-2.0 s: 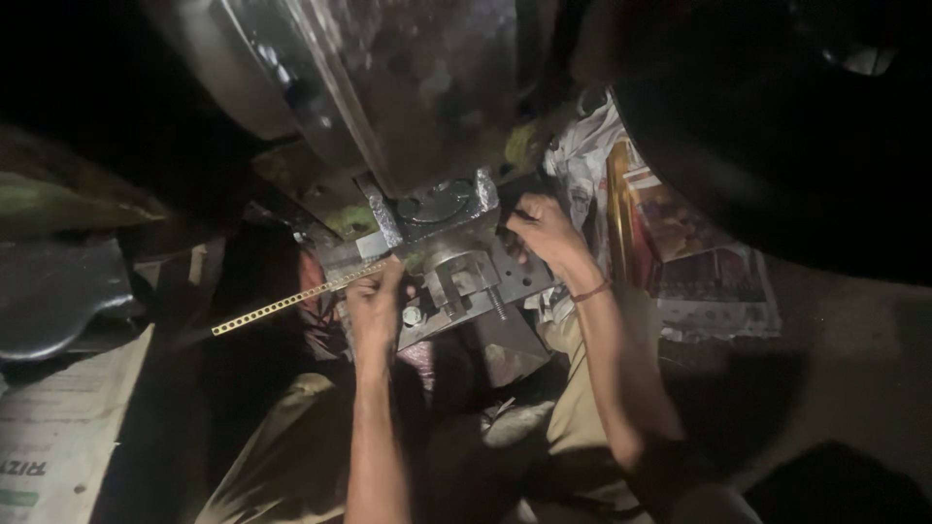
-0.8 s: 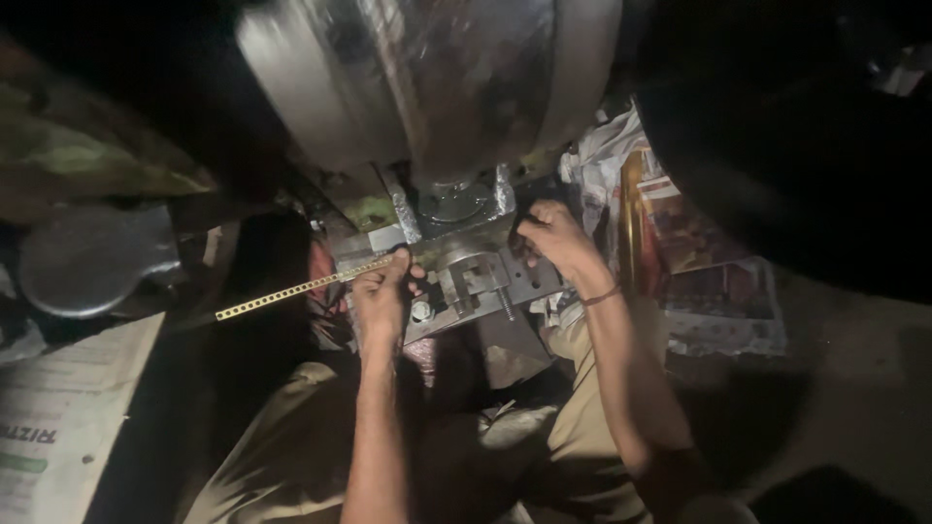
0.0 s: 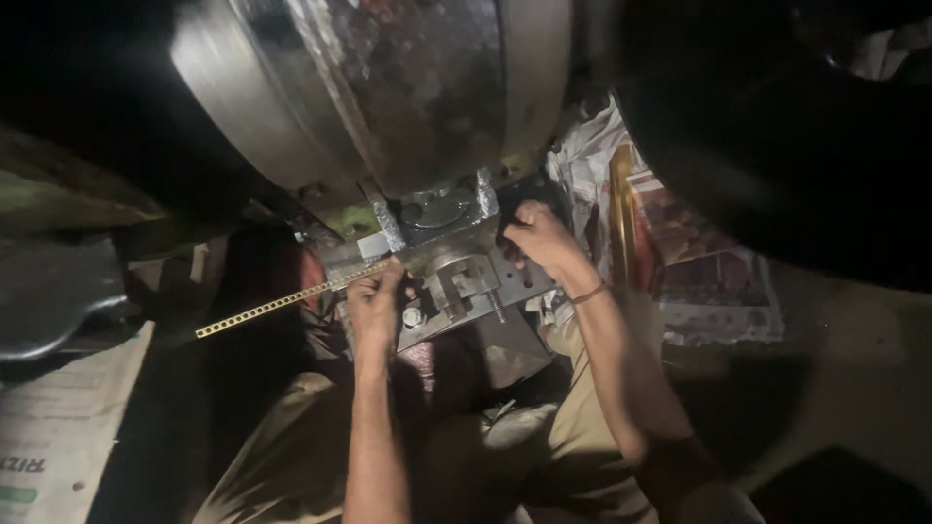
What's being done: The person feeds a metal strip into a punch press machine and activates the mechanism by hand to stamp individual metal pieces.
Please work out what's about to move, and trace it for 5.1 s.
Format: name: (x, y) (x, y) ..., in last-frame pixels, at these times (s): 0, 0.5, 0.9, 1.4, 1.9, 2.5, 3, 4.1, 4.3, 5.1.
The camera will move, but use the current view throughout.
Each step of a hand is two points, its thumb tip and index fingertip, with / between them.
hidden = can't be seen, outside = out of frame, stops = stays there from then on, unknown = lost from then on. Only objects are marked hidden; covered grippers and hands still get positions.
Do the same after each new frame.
perforated brass strip: (338, 282) (331, 286) (331, 290) (322, 292) (315, 293) (282, 310) (292, 315) (299, 302) (292, 296) (298, 302)
left hand: (396, 259)/(411, 276) (391, 260)/(407, 275) (390, 263)/(405, 273) (396, 260)/(411, 277) (399, 260)/(412, 280) (378, 275)/(387, 286) (392, 267)/(401, 275) (395, 262)/(410, 272) (388, 255)/(402, 267) (376, 265)/(392, 278)
right hand: (506, 230)/(511, 229) (513, 229)/(519, 232) (507, 230)/(508, 228) (514, 234)/(511, 232) (500, 230)/(505, 240) (647, 251)/(650, 252) (622, 268)/(631, 267) (616, 268)/(624, 271) (616, 269)/(624, 273) (650, 256)/(645, 271)

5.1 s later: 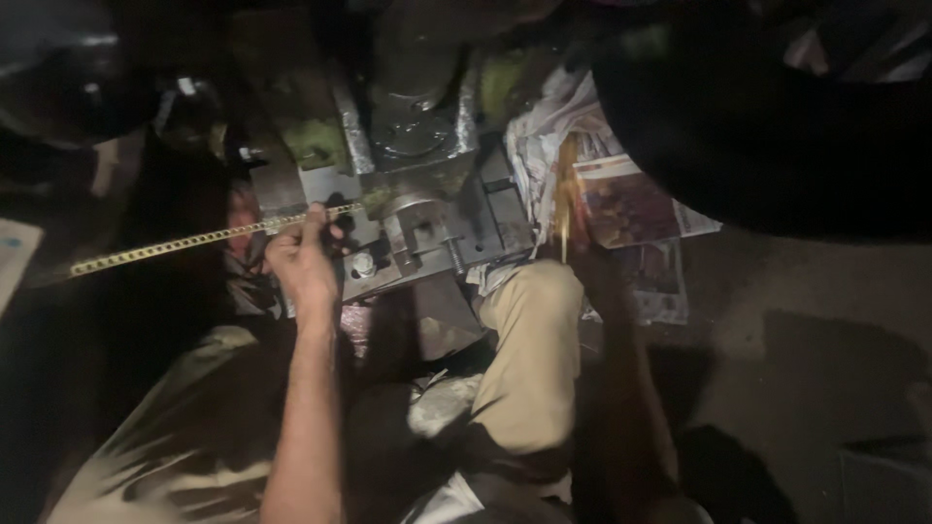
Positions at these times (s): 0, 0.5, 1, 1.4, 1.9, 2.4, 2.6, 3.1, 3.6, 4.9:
perforated brass strip: (216, 236) (188, 247) (197, 243) (194, 243) (193, 248) (325, 335) (64, 486) hidden hidden hidden
second brass strip: hidden hidden hidden (578, 196) (584, 203) (550, 254) (532, 281) (473, 369) (659, 343) (505, 178)
left hand: (316, 205)/(333, 223) (308, 210)/(324, 224) (299, 212)/(319, 232) (295, 212)/(316, 237) (232, 226)/(257, 226) (377, 345)/(397, 361) (161, 462)/(192, 440) (350, 500)/(344, 452) (398, 412)/(409, 411) (329, 229)/(343, 241)
right hand: (593, 235)/(586, 248) (640, 298)/(639, 316) (609, 239)/(603, 224) (568, 208)/(565, 214) (585, 215)/(575, 222) (527, 236)/(520, 244) (462, 277)/(451, 280) (446, 372)/(436, 370) (594, 350)/(578, 344) (529, 170)/(509, 179)

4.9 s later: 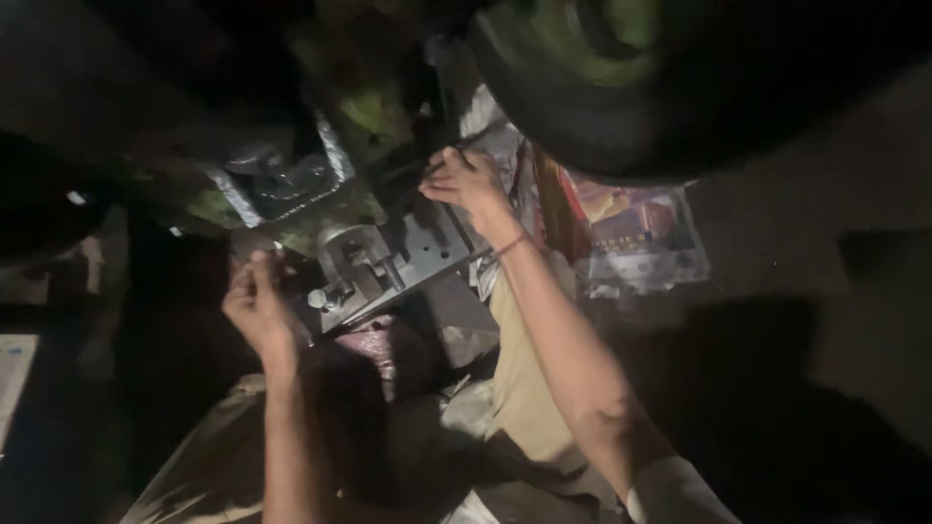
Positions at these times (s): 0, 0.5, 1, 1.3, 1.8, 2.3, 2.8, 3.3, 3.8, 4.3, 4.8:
second brass strip: (430, 163) (430, 153) (428, 165) (428, 165) (434, 160) (443, 155) (447, 151) (451, 153) (469, 150) (484, 139) (478, 141)
left hand: (258, 255)/(280, 263) (270, 245)/(286, 262) (267, 243)/(286, 258) (263, 241)/(283, 254) (264, 238)/(285, 243) (261, 239)/(284, 243) (262, 241)/(288, 245) (265, 241)/(290, 246) stops
right hand: (448, 149)/(437, 163) (446, 143)/(434, 157) (443, 149)/(431, 163) (442, 148)/(430, 162) (448, 147)/(431, 161) (444, 144)/(431, 161) (450, 137)/(436, 153) (448, 141)/(435, 158) (475, 146)/(457, 150) (497, 131)/(477, 140) (488, 129)/(474, 143)

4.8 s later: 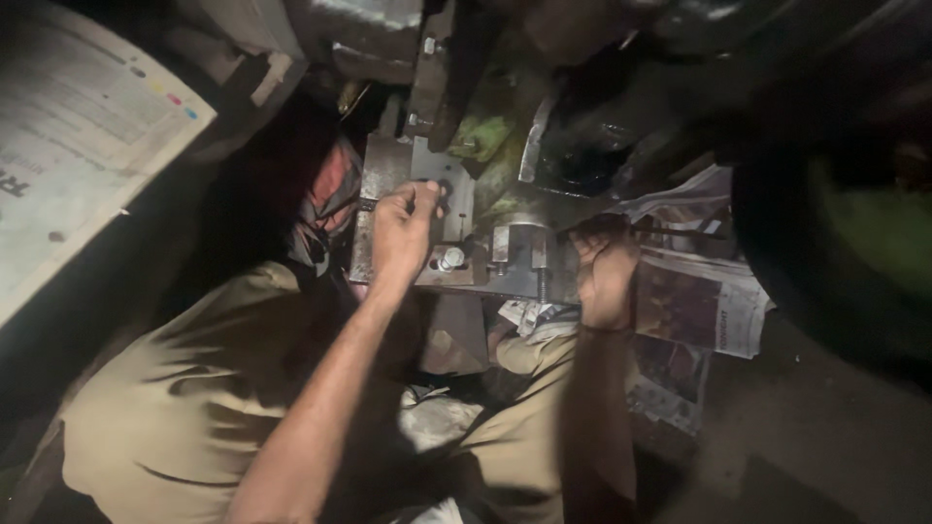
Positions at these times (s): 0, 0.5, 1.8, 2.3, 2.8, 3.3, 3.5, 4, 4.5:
left hand: (431, 184)/(441, 198) (431, 187)/(442, 201) (427, 189)/(438, 206) (427, 192)/(438, 206) (466, 205)/(458, 220) (466, 206)/(458, 218) (459, 206)/(454, 217) stops
right hand: (626, 223)/(610, 225) (624, 221)/(615, 226) (592, 235)/(597, 223) (623, 216)/(618, 216) (628, 214)/(620, 223) (645, 212)/(618, 233) (635, 219)/(620, 217) (652, 215)/(627, 219) (649, 211)/(633, 228)

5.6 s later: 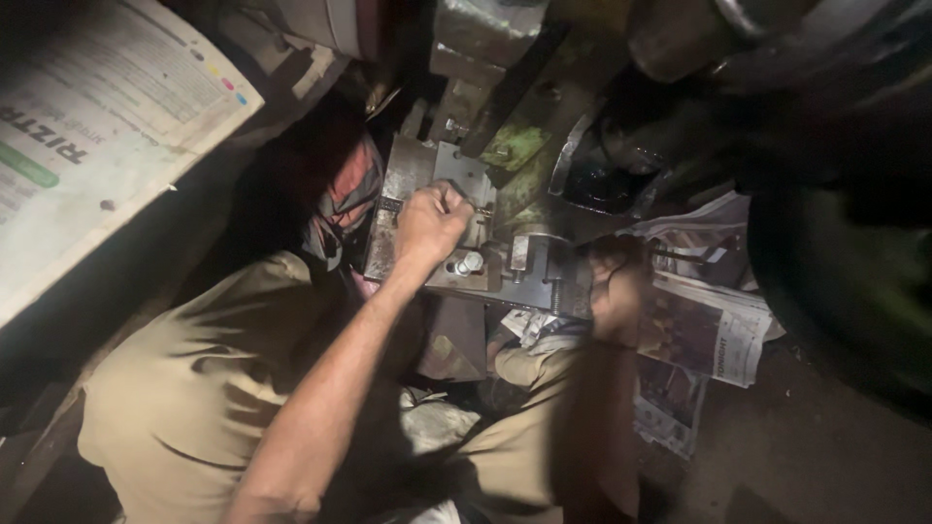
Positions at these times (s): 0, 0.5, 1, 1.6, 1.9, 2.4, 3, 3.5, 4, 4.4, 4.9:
second brass strip: (600, 239) (596, 235) (588, 233) (588, 230) (586, 230) (583, 231) (574, 226) (574, 228) (568, 229) (567, 227) (560, 228)
left hand: (467, 205)/(456, 209) (476, 199)/(467, 213) (472, 200)/(466, 217) (470, 199)/(460, 211) (468, 196)/(460, 214) (476, 202)/(475, 220) (467, 196)/(467, 213) (463, 195)/(466, 217) (470, 198)/(476, 216) (462, 194)/(471, 213) (457, 195)/(467, 214)

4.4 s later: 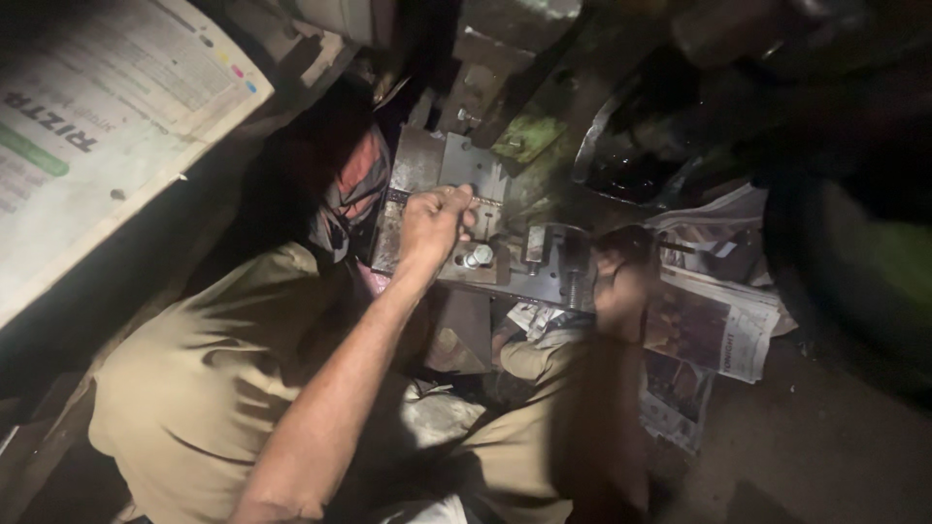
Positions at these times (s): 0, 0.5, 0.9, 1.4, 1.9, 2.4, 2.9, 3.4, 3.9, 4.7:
second brass strip: (574, 221) (566, 222) (562, 222) (558, 222) (552, 218) (550, 217) (548, 224) (537, 213) (537, 213) (530, 215)
left hand: (467, 188)/(477, 207) (462, 189)/(472, 208) (471, 193)/(474, 218) (473, 194)/(480, 219) (465, 192)/(475, 215) (467, 189)/(475, 213) (480, 197)/(482, 219) (477, 187)/(482, 206) (482, 192)/(484, 210) (486, 196)/(491, 214)
right hand: (644, 232)/(624, 237) (660, 230)/(638, 236) (651, 239)/(630, 243) (653, 238)/(636, 232) (635, 236)/(637, 221) (635, 232)/(631, 228) (657, 234)/(631, 250) (630, 240)/(616, 222) (629, 236)/(607, 232) (632, 236)/(606, 233)

